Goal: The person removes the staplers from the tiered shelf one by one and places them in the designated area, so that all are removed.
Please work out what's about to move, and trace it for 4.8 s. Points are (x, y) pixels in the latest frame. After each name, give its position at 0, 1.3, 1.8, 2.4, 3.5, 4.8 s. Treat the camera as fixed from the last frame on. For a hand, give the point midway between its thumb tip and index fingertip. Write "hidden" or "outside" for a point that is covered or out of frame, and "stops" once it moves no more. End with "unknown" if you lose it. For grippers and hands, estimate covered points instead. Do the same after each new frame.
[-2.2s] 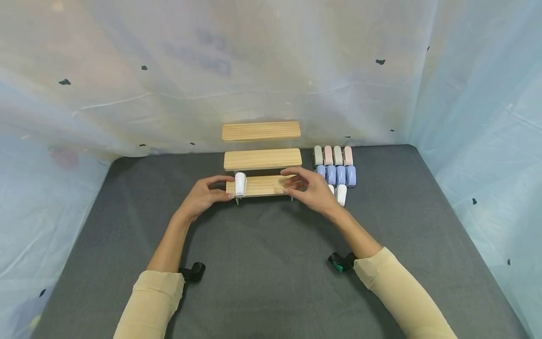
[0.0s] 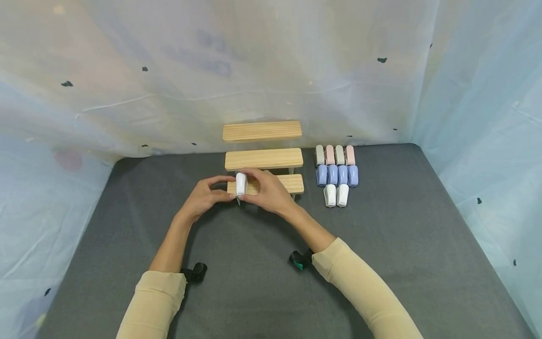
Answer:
white stapler: (241, 185) (256, 185) (271, 186) (289, 184) (326, 183) (354, 189)
right hand: (235, 184) (250, 185) (267, 185) (286, 185) (323, 184) (353, 189)

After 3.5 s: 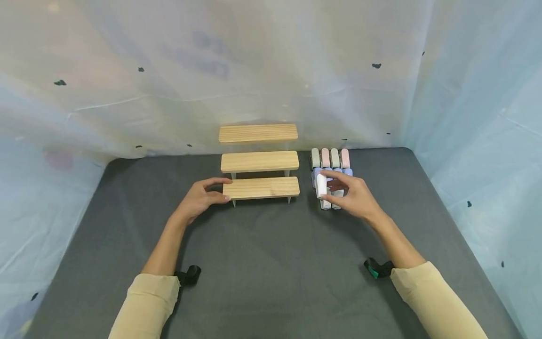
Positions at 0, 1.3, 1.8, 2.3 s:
white stapler: (321, 186) (349, 192) (349, 196) (349, 197)
right hand: (319, 187) (348, 192) (348, 196) (346, 197)

